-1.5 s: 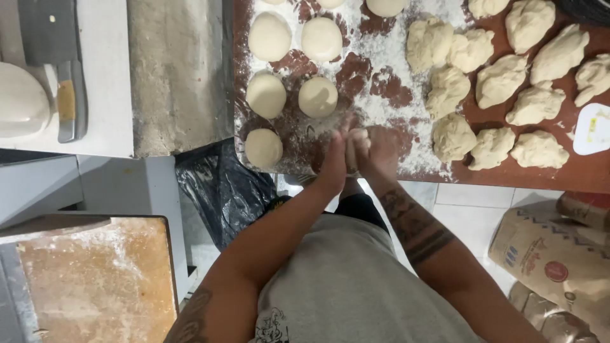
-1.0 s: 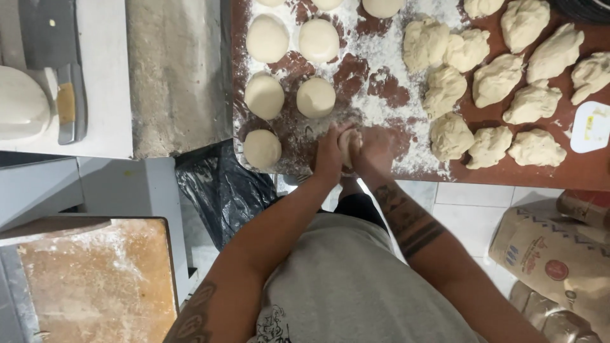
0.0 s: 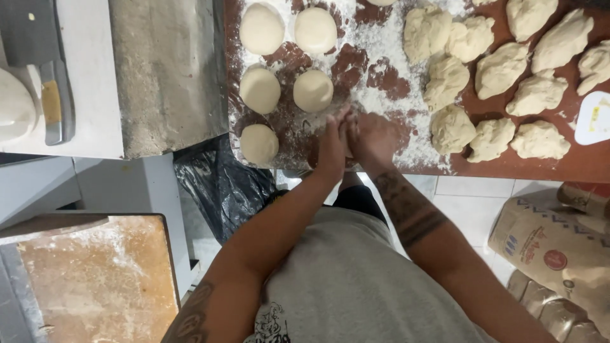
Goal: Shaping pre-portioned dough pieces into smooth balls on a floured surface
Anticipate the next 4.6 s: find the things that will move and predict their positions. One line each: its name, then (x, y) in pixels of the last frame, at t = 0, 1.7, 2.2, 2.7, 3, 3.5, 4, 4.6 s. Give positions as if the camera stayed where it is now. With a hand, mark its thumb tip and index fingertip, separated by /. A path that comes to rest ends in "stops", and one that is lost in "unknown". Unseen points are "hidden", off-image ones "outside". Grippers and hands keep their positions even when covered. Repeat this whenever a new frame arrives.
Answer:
smooth dough ball: (349, 139) (332, 126) (352, 134) (362, 138) (355, 130) (361, 141) (368, 136) (369, 143)
left hand: (328, 116)/(348, 103) (336, 102)/(367, 113) (352, 133)/(352, 110) (342, 117)/(348, 105) (343, 106)/(360, 123) (349, 115)/(359, 118) (349, 113)/(361, 116) (355, 114)/(371, 111)
right hand: (351, 125)/(359, 129) (327, 121)/(335, 136) (344, 138)/(344, 143) (365, 128)/(375, 125) (355, 130)/(362, 125) (360, 131)/(368, 127) (362, 127)/(376, 124) (372, 132)/(382, 133)

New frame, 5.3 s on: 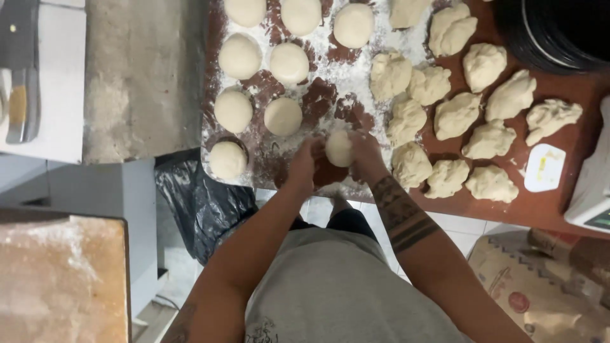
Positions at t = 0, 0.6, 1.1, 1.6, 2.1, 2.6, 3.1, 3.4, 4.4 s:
smooth dough ball: (340, 149) (339, 140) (337, 138) (303, 164) (274, 165) stops
pale dough piece: (390, 75) (390, 75) (390, 75) (390, 75) (390, 75) (390, 75) (391, 67) (358, 142) (358, 151)
left hand: (322, 138)/(329, 139) (336, 130)/(328, 111) (340, 144)/(317, 129) (311, 166)/(289, 153) (276, 163)/(260, 152) (263, 188)/(253, 180) (267, 205)/(261, 196) (309, 178)/(307, 170) (369, 129)/(353, 132)
right hand: (344, 139)/(347, 147) (403, 153)/(390, 150) (403, 175)/(398, 170) (374, 194)/(375, 186) (352, 198)/(355, 189) (390, 110)/(402, 76) (396, 79)/(394, 66) (358, 150)/(360, 148) (389, 123)/(373, 128)

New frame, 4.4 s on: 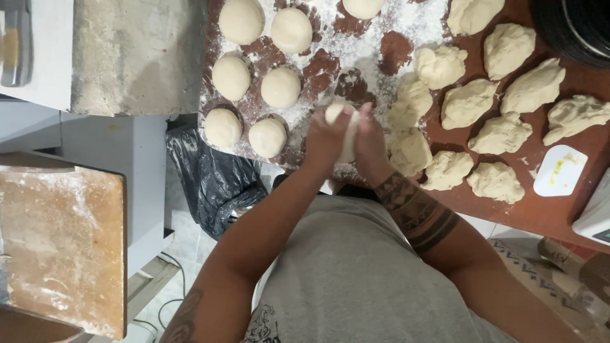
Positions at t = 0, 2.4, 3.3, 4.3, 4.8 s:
pale dough piece: (343, 131) (339, 118) (343, 124) (327, 140) (341, 141)
left hand: (355, 108)/(341, 110) (333, 98)/(325, 101) (326, 104)/(329, 108) (296, 114)/(318, 119) (306, 113)/(322, 111)
right hand: (376, 104)/(361, 108) (346, 83)/(341, 90) (336, 117)/(338, 106) (331, 137)/(331, 121) (332, 120)/(348, 135)

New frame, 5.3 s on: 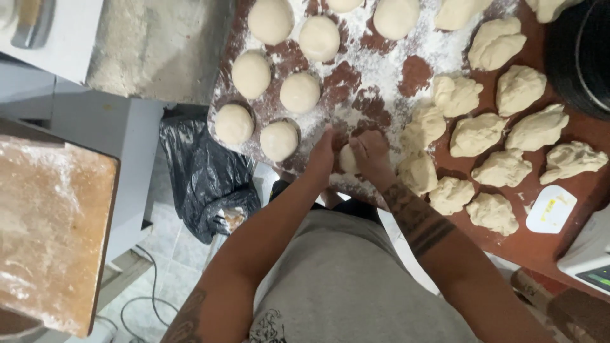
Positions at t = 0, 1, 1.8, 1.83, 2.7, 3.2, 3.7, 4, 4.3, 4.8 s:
pale dough piece: (352, 157) (349, 162) (351, 156) (351, 157) (368, 144) (357, 158) (358, 153) (343, 153) (350, 162) (352, 160)
left hand: (332, 125)/(344, 132) (331, 122)/(344, 123) (334, 120)/(358, 120) (335, 122)/(358, 123) (349, 128)/(360, 121) (344, 131)/(364, 126) (337, 129)/(366, 123) (331, 126)/(350, 128) (327, 130)/(347, 126) (334, 131)/(349, 127)
right hand: (352, 136)/(362, 155) (356, 147)/(360, 148) (348, 137)/(361, 149) (350, 139)/(362, 151) (366, 125)/(376, 132) (350, 140)/(366, 143) (349, 149)/(364, 154) (338, 142)/(356, 154) (343, 149)/(356, 159) (349, 146)/(364, 159)

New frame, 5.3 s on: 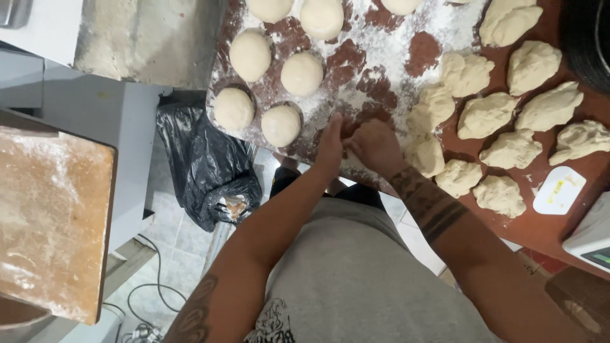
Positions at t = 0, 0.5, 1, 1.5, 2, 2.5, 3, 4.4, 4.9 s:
pale dough piece: (355, 145) (357, 136) (350, 141) (354, 138) (358, 136) (373, 35) (377, 40) stops
pale dough piece: outside outside outside outside outside outside outside (462, 145) (473, 145)
left hand: (338, 113)/(349, 110) (341, 116)/(356, 115) (335, 114)/(346, 112) (376, 108)/(367, 81) (371, 120)/(361, 110) (286, 126)/(279, 120) (251, 175)/(249, 168) (376, 118)/(374, 122) (373, 108)/(359, 107)
right hand: (346, 137)/(365, 145) (348, 137)/(365, 139) (357, 122)/(363, 131) (376, 154)/(383, 144) (362, 138)/(374, 124) (379, 29)/(391, 38) outside (401, 113)/(391, 109) (375, 133)/(388, 112)

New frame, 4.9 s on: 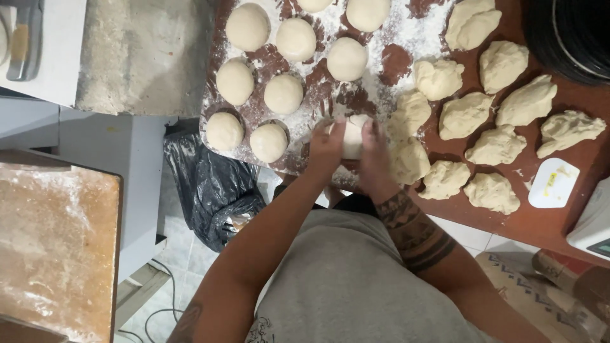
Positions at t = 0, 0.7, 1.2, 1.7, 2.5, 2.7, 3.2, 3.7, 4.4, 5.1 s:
pale dough piece: (353, 137) (342, 143) (344, 134) (349, 141) (334, 125) (334, 118) (317, 116) (336, 129) (337, 122) (363, 132)
left hand: (341, 119)/(333, 120) (339, 123)/(336, 123) (331, 114)/(327, 129) (339, 121)/(343, 127) (340, 110)/(338, 115) (345, 116)/(351, 109) (321, 112)/(323, 102) (336, 111)/(333, 114) (319, 96)/(336, 104) (351, 107)/(349, 108)
right hand: (347, 142)/(359, 122) (350, 126)/(353, 111) (361, 113)/(355, 110) (339, 132)/(347, 130) (364, 104)/(347, 104) (350, 113)/(347, 111) (349, 103)/(354, 86) (353, 106)/(347, 103) (391, 103)/(370, 89) (368, 103)/(367, 95)

